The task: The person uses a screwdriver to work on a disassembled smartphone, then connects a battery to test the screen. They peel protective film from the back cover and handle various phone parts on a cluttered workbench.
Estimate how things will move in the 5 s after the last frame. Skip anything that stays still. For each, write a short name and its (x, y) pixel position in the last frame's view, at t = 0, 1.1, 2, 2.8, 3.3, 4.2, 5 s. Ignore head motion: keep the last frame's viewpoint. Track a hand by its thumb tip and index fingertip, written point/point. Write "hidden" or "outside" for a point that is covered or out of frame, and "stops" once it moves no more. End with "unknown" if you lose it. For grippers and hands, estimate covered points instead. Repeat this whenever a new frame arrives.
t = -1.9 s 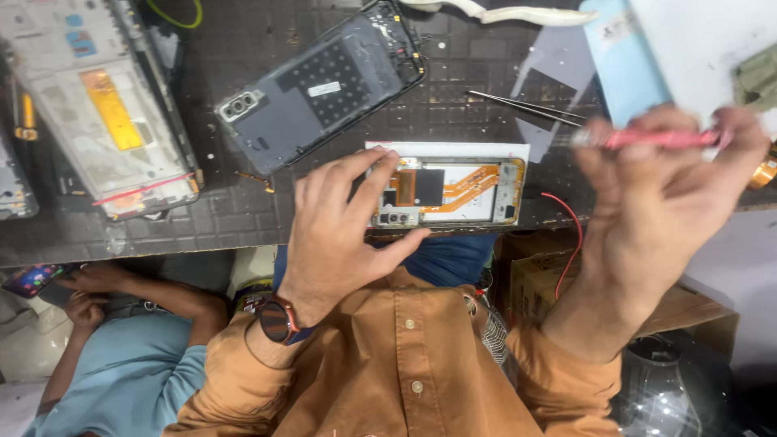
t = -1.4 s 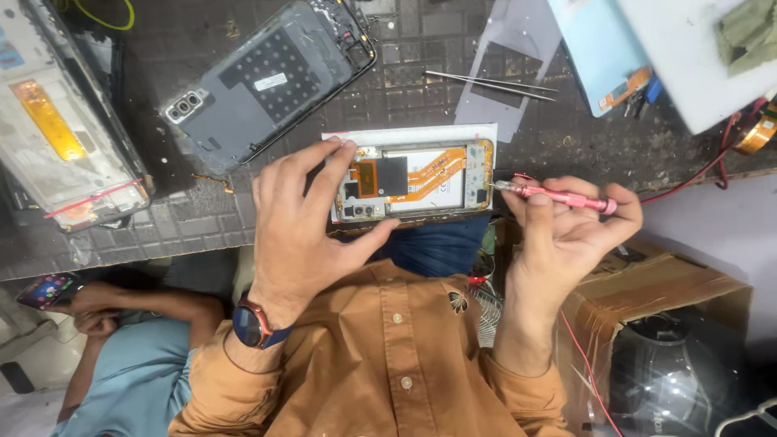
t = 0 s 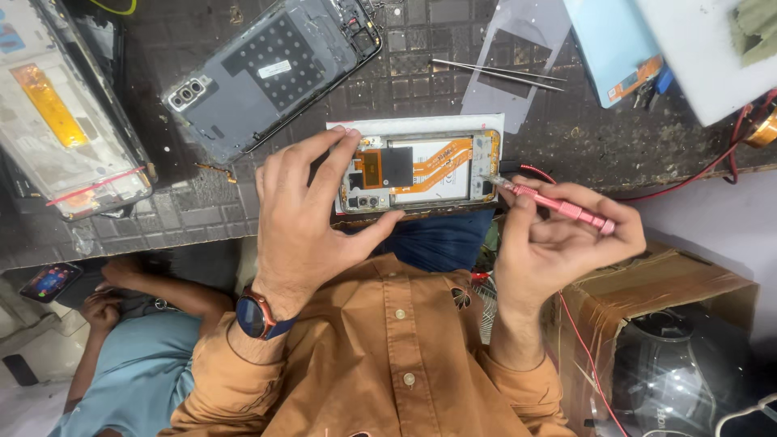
red charging cable: (578, 334) (578, 334) (578, 334) (578, 334) (529, 176) stops
left hand: (392, 212)/(353, 134) (461, 234)/(472, 185) (451, 228)/(471, 185) (449, 229)/(470, 182) (423, 234)/(393, 188) (423, 205)/(340, 137) (422, 207)/(338, 139)
right hand: (525, 191)/(593, 205) (523, 195)/(594, 210) (522, 193)/(589, 206) (516, 193)/(586, 210) (512, 205)/(535, 201) (520, 195)/(579, 199) (508, 186)/(565, 197)

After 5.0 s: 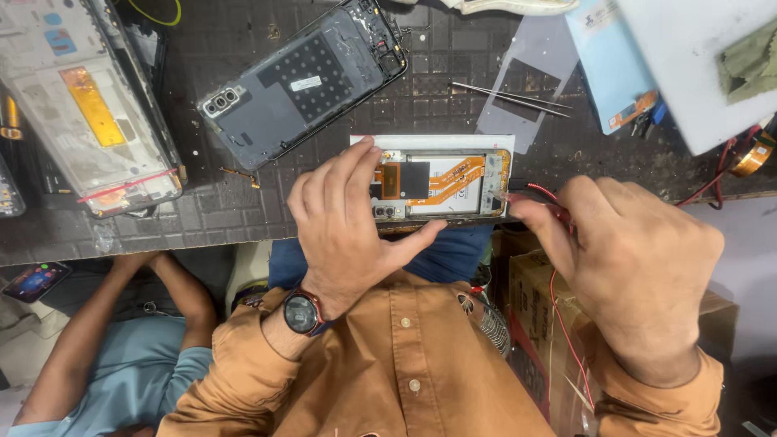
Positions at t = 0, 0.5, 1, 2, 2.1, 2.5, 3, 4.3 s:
pink precision screwdriver: (562, 215) (564, 206) (526, 22) outside stops
backless smartphone with printed screen film: (435, 185) (435, 185) (435, 185) (427, 183) (428, 185) (428, 185) (434, 184) (598, 229)
red charging cable: (546, 198) (552, 199) (569, 224) hidden hidden hidden hidden (520, 339)
left hand: (441, 220)/(369, 151) (439, 220)/(367, 151) (431, 220)/(360, 141) (399, 230)/(365, 136) (397, 231)/(365, 137) (397, 231)/(364, 137) (395, 240)/(358, 133) (406, 238)/(343, 131)
right hand: (525, 203)/(579, 216) (526, 199)/(576, 204) (536, 33)/(554, 26) (437, 230)/(447, 142) (441, 230)/(445, 139) (437, 224)/(447, 139) (440, 224)/(458, 136) (667, 270)/(530, 210)

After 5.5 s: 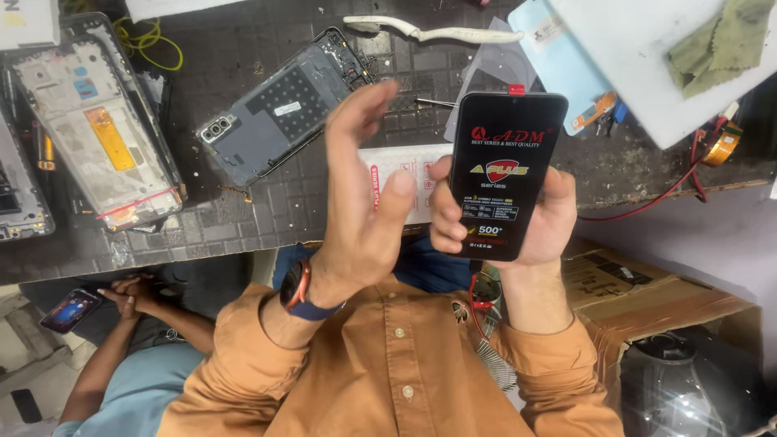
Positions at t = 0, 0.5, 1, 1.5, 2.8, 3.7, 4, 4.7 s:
backless smartphone with printed screen film: (503, 177) (498, 154) (490, 157) (489, 157) (476, 147) (486, 150) (474, 145) (480, 142)
red charging cable: (472, 297) (472, 275) (472, 273) (471, 272) (458, 267) (459, 285) (446, 286) (451, 286)
left hand: (411, 176)/(375, 102) (470, 51)/(523, 85) (515, 138)/(517, 105) (504, 142)/(502, 127) (474, 48)/(521, 72) (517, 85)/(555, 118) (473, 40)/(538, 104) (449, 15)/(550, 71)
right hand: (563, 163)/(443, 175) (551, 149)/(438, 139) (541, 151)/(450, 143) (536, 153)/(451, 135) (521, 163)/(444, 132) (552, 167)/(488, 121) (466, 213)/(465, 143) (480, 214)/(468, 134)

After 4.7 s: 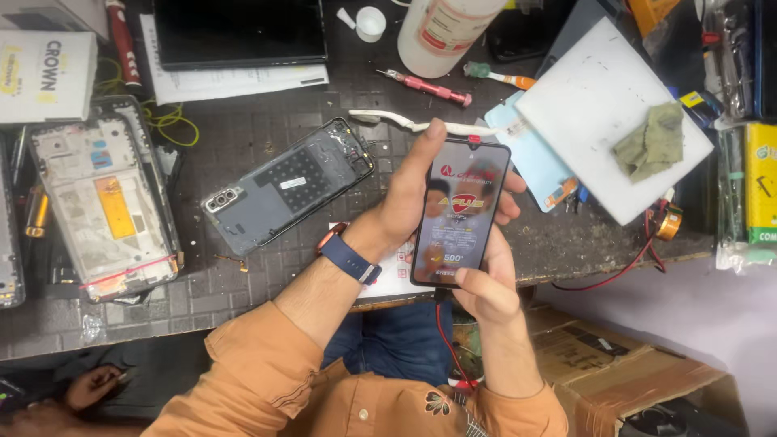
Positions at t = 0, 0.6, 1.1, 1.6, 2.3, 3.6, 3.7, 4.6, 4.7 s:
backless smartphone with printed screen film: (460, 212) (476, 207) (476, 210) (479, 209) (480, 213) (466, 208) (464, 208) (453, 194) (453, 195)
red charging cable: (446, 341) (455, 329) (456, 325) (456, 323) (454, 328) (456, 320) stops
left hand: (433, 121)/(510, 159) (468, 211)/(521, 178) (463, 221)/(528, 183) (471, 225)/(532, 180) (479, 235)/(532, 187) (479, 177)/(512, 184) (479, 177)/(512, 184) (451, 138)/(499, 156) (452, 137)/(501, 162)
right hand: (464, 274)/(448, 205) (491, 242)/(462, 197) (492, 223)/(455, 202) (497, 226)/(461, 200) (477, 236)/(460, 208) (506, 229)/(444, 195) (508, 231)/(449, 190) (470, 242)/(451, 193) (468, 242)/(452, 192)

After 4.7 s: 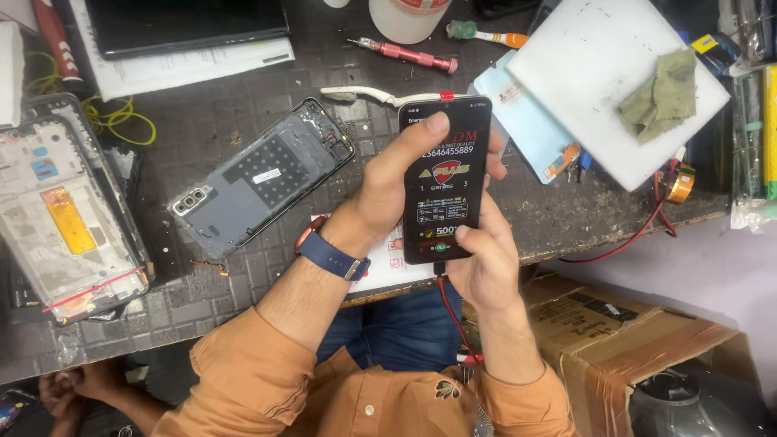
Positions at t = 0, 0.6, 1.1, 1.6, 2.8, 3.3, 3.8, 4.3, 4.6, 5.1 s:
red charging cable: (453, 316) (457, 312) (458, 312) (454, 312) (450, 318) (451, 312) (451, 314) (451, 318) (436, 279) hidden
left hand: (438, 116)/(496, 140) (448, 127)/(498, 133) (454, 137)/(501, 138) (455, 165)/(508, 146) (458, 177)/(507, 160) (448, 137)/(500, 138) (429, 116)/(500, 134) (422, 112)/(496, 131) (428, 118)/(501, 136) (431, 125)/(503, 143)
right hand: (464, 231)/(444, 175) (438, 221)/(443, 180) (457, 212)/(449, 179) (461, 211)/(453, 177) (501, 227)/(452, 190) (463, 254)/(446, 185) (463, 256)/(443, 189) (498, 246)/(486, 210) (450, 275)/(488, 216) (416, 255)/(475, 196)

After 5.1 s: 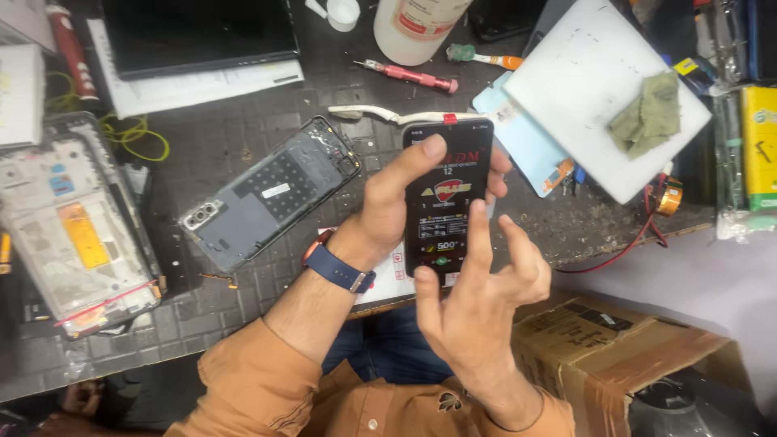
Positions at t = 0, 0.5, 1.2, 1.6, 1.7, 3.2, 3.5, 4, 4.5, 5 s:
red charging cable: hidden hidden (445, 293) (443, 287) (444, 287) (568, 431) (444, 290) (571, 431) (569, 431) (440, 277)
left hand: (435, 141)/(500, 157) (434, 138)/(497, 156) (442, 140)/(500, 162) (436, 140)/(497, 150) (436, 140)/(497, 151) (444, 146)/(498, 155) (439, 141)/(496, 152) (433, 135)/(492, 153) (442, 147)/(496, 156) (427, 136)/(488, 144)
right hand: (419, 264)/(474, 207) (402, 276)/(438, 225) (418, 281)/(466, 233) (410, 294)/(451, 245) (406, 297)/(443, 248) (404, 264)/(447, 209) (416, 283)/(453, 228) (416, 304)/(437, 252) (406, 291)/(434, 234) (450, 274)/(496, 224)

